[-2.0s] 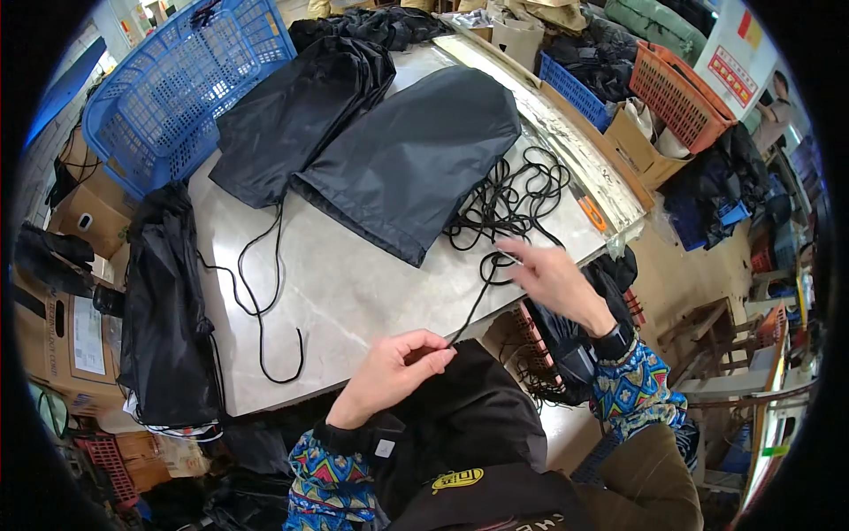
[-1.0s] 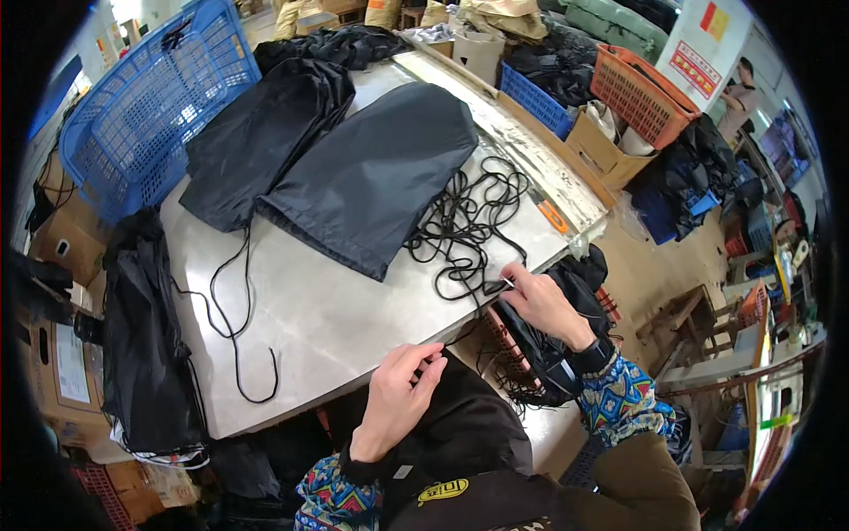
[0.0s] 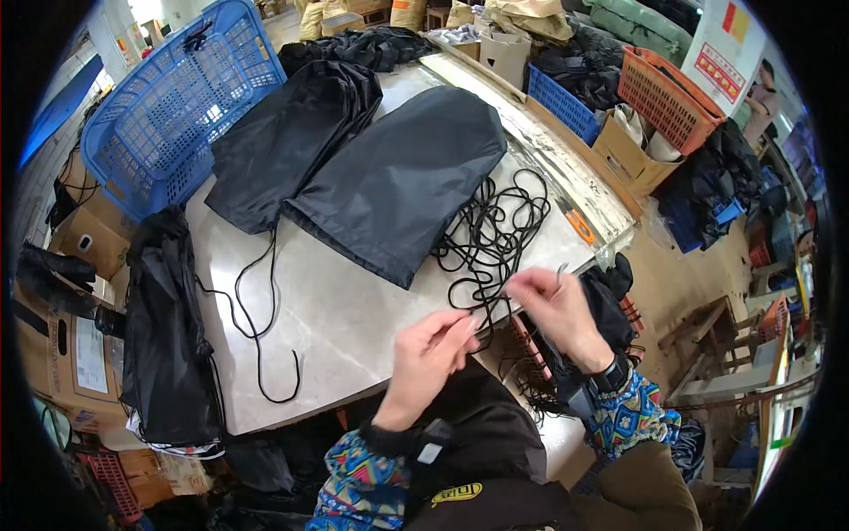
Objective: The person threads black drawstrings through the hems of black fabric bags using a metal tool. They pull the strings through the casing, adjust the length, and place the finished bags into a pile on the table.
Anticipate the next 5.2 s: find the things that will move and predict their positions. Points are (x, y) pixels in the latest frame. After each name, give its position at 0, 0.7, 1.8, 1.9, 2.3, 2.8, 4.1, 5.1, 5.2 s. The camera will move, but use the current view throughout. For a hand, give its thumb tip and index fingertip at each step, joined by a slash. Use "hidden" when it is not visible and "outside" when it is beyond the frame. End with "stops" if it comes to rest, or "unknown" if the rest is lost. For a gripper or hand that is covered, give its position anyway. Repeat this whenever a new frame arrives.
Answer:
black fabric bag: (398, 182) (398, 182) (398, 182) (398, 182) (398, 182) (398, 182) (416, 215) (365, 221) (353, 222)
metal wire threading tool: (558, 279) (479, 335) (427, 393) (428, 394) (429, 404) (547, 380) (461, 330) (417, 344) (413, 347)
black drawstring: (486, 308) (407, 352) (409, 385) (409, 386) (417, 405) (501, 359) (454, 326) (416, 345) (413, 349)
left hand: (466, 321)/(474, 317) (372, 357)/(385, 351) (405, 393)/(405, 380) (406, 393)/(406, 380) (404, 397)/(413, 379) (432, 334)/(430, 331) (419, 313)/(417, 327) (328, 305)/(342, 317) (295, 302)/(315, 318)
right hand: (511, 290)/(507, 283) (436, 353)/(429, 353) (434, 398)/(429, 419) (437, 396)/(433, 420) (435, 405)/(434, 428) (562, 408)/(535, 426) (477, 354)/(478, 347) (466, 366)/(455, 345) (479, 368)/(469, 350)

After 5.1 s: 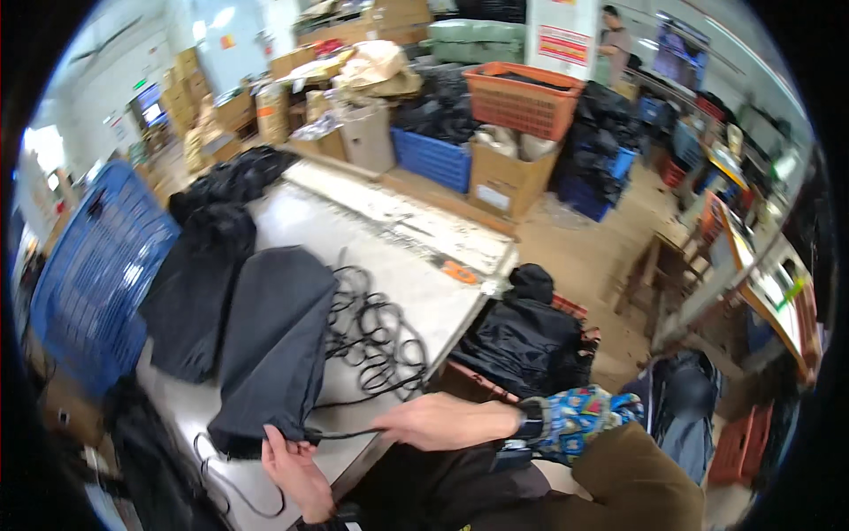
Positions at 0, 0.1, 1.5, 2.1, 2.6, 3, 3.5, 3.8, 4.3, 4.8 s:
black fabric bag: (276, 348) (265, 352) (233, 332) (274, 354) (272, 373) (265, 377) stops
metal wire threading tool: (348, 434) (349, 437) hidden (602, 266) (349, 426) (325, 437) (429, 428) (431, 429) (338, 465) (342, 467)
black drawstring: (348, 435) (349, 438) (312, 401) (494, 349) (362, 439) (340, 457) (335, 462) (334, 460) (330, 468) (335, 468)
left hand: (268, 427)/(284, 434) (243, 433)/(264, 441) (286, 433)/(284, 438) (250, 460)/(250, 457) (363, 476)/(356, 474) (333, 459)/(339, 459) (307, 460)/(315, 465) (318, 460)/(322, 466) (305, 467)/(315, 470) (315, 464)/(319, 468)
right hand: (396, 436)/(380, 423) (410, 433)/(396, 422) (330, 360)/(307, 312) (645, 222)/(637, 219) (349, 429)/(350, 438) (326, 442)/(325, 451) (359, 459)/(348, 453) (361, 462)/(353, 459) (341, 464)/(354, 468) (346, 469)/(359, 469)

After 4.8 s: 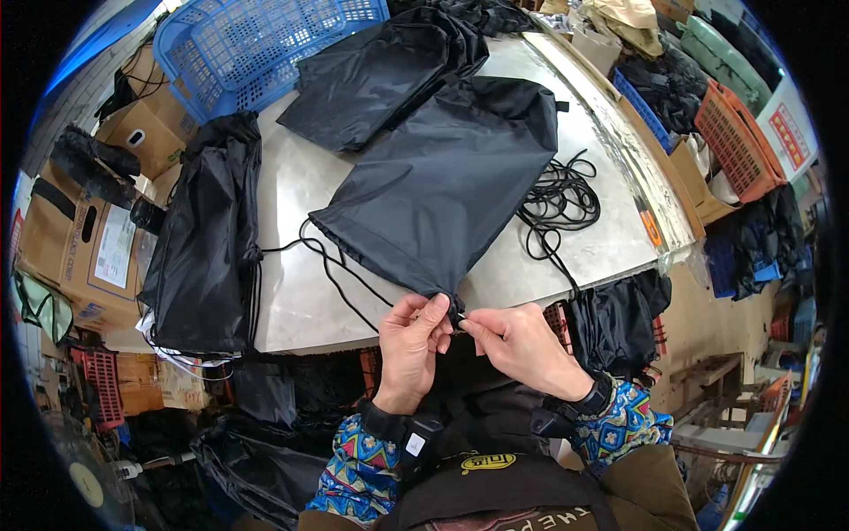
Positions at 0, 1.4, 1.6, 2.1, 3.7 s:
black fabric bag: (442, 183) (436, 190) (430, 179) (460, 181) (380, 191)
metal wire threading tool: (464, 319) (499, 327) (480, 319) (494, 319) (647, 244)
black drawstring: (456, 315) (499, 319) (485, 318) (493, 320) (575, 245)
left hand: (439, 298)/(436, 304) (465, 299)/(462, 319) (437, 282)/(446, 311) (445, 266)/(456, 275) (250, 225)/(272, 204)
right hand: (471, 324)/(477, 332) (512, 339)/(510, 327) (516, 338)/(514, 330) (499, 326)/(501, 327) (694, 264)/(688, 257)

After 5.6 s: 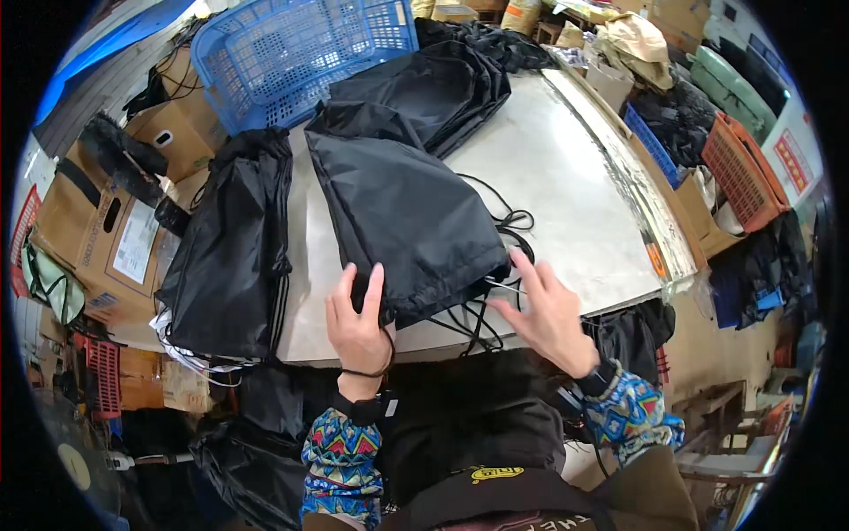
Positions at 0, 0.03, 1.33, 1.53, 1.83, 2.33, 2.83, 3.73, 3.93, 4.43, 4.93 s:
black fabric bag: (405, 219) (407, 218) (238, 298) (217, 273) (217, 192) (246, 230) (234, 245) stops
metal wire threading tool: (504, 284) (500, 280) (525, 261) (520, 259) (551, 247) (554, 233) (552, 214) (582, 232) (548, 242) (600, 220) (642, 201)
black drawstring: (467, 325) (472, 325) (313, 312) (306, 317) hidden hidden hidden hidden hidden hidden hidden
black drawstring: hidden hidden (488, 302) (488, 302) (488, 302) (488, 302) (542, 275) (591, 265) (562, 209) (471, 170) (586, 223)
tangle of black cords: (512, 228) (512, 228) (512, 228) (512, 228) (512, 228) (512, 228) (525, 249) (450, 216) (438, 208) (483, 242) (521, 186)
left hand: (373, 315)/(372, 270) (378, 317)/(383, 271) (200, 325)/(190, 326) (273, 231)/(249, 214) (284, 154)/(270, 146) (250, 176)/(245, 170) (525, 249)/(530, 235) (355, 181)/(374, 183) (379, 162)/(409, 168) (293, 175)/(292, 157) (399, 285)/(392, 282)
right hand: (517, 297)/(522, 251) (509, 294)/(513, 246) (534, 271)/(530, 250) (532, 272)/(528, 252) (558, 254)/(557, 232) (554, 237)/(563, 218) (552, 235)/(550, 220) (572, 241)/(569, 227) (518, 249)/(507, 240) (572, 200)/(571, 208) (626, 109)/(638, 104)

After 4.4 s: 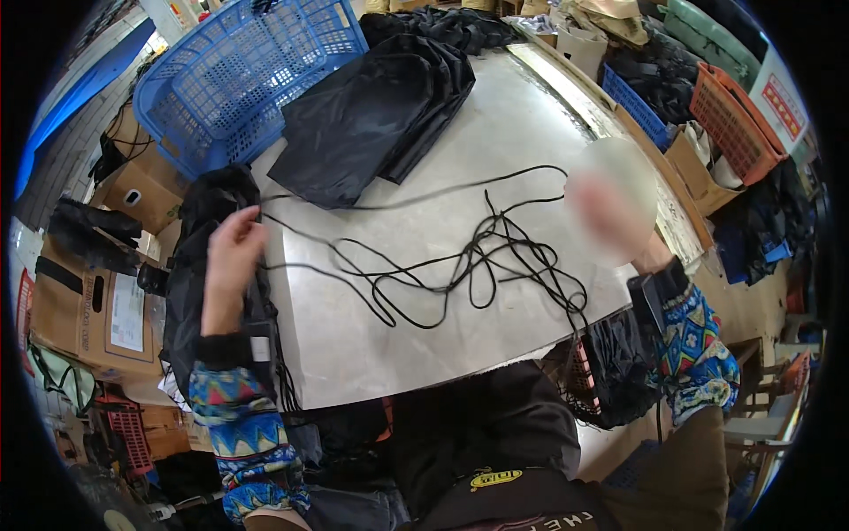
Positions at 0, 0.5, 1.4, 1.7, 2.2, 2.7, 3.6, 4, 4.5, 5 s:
metal wire threading tool: (602, 225) (647, 194) hidden hidden hidden hidden (615, 296) (531, 360) (496, 367) (491, 385)
black drawstring: (451, 187) (587, 228) (592, 294) (587, 299) (632, 270) (621, 242) (454, 346) (472, 364) (466, 365) (468, 371)
tangle of black cords: (478, 259) (510, 194) (545, 227) stops
left hand: (264, 224)/(260, 204) (394, 319)/(387, 317) (517, 301)/(526, 301) (486, 320)/(490, 315) (504, 221)/(501, 214) (407, 214)/(408, 199) (287, 341)/(292, 325) (464, 359)/(475, 348) (461, 371)/(469, 363) (463, 378)/(467, 367)
right hand: (569, 200)/(569, 207) (618, 90)/(630, 80) (623, 221)/(626, 224) (587, 286)/(593, 283) (641, 235)/(644, 235) (604, 161)/(601, 170) (588, 335)/(585, 329) (495, 392)/(486, 386) (510, 379)/(496, 384) (507, 388)/(497, 404)

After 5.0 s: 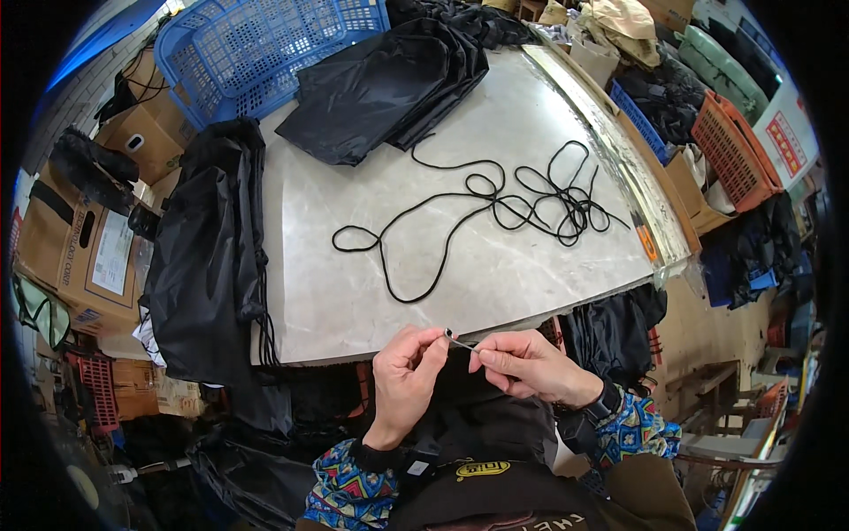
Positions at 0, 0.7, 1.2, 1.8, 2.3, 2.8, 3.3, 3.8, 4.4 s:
black fabric bag: (371, 90) (371, 90) (366, 89) (474, 222) (476, 223) (475, 216) (471, 207) (477, 202) (472, 194)
metal wire threading tool: (471, 348) (573, 380) (539, 285) (464, 303) (471, 306) (481, 315) (509, 291) (514, 323) (548, 307)
black drawstring: (447, 335) (564, 384) (536, 276) (459, 300) (465, 304) (486, 312) (504, 286) (517, 322) (535, 293)
left hand: (441, 340)/(446, 329) (499, 338)/(492, 327) (358, 151)/(356, 130) (405, 350)/(399, 323) (408, 300)/(398, 306) (418, 274)/(415, 252) (446, 314)/(445, 295) (483, 279)/(487, 299) (473, 281)/(484, 296)
right hand: (487, 352)/(475, 369) (568, 386)/(547, 396) (557, 300)/(538, 303) (499, 315)/(475, 281) (505, 319)/(483, 287) (493, 315)/(485, 285) (513, 292)/(497, 270) (507, 325)/(516, 301) (528, 324)/(515, 310)

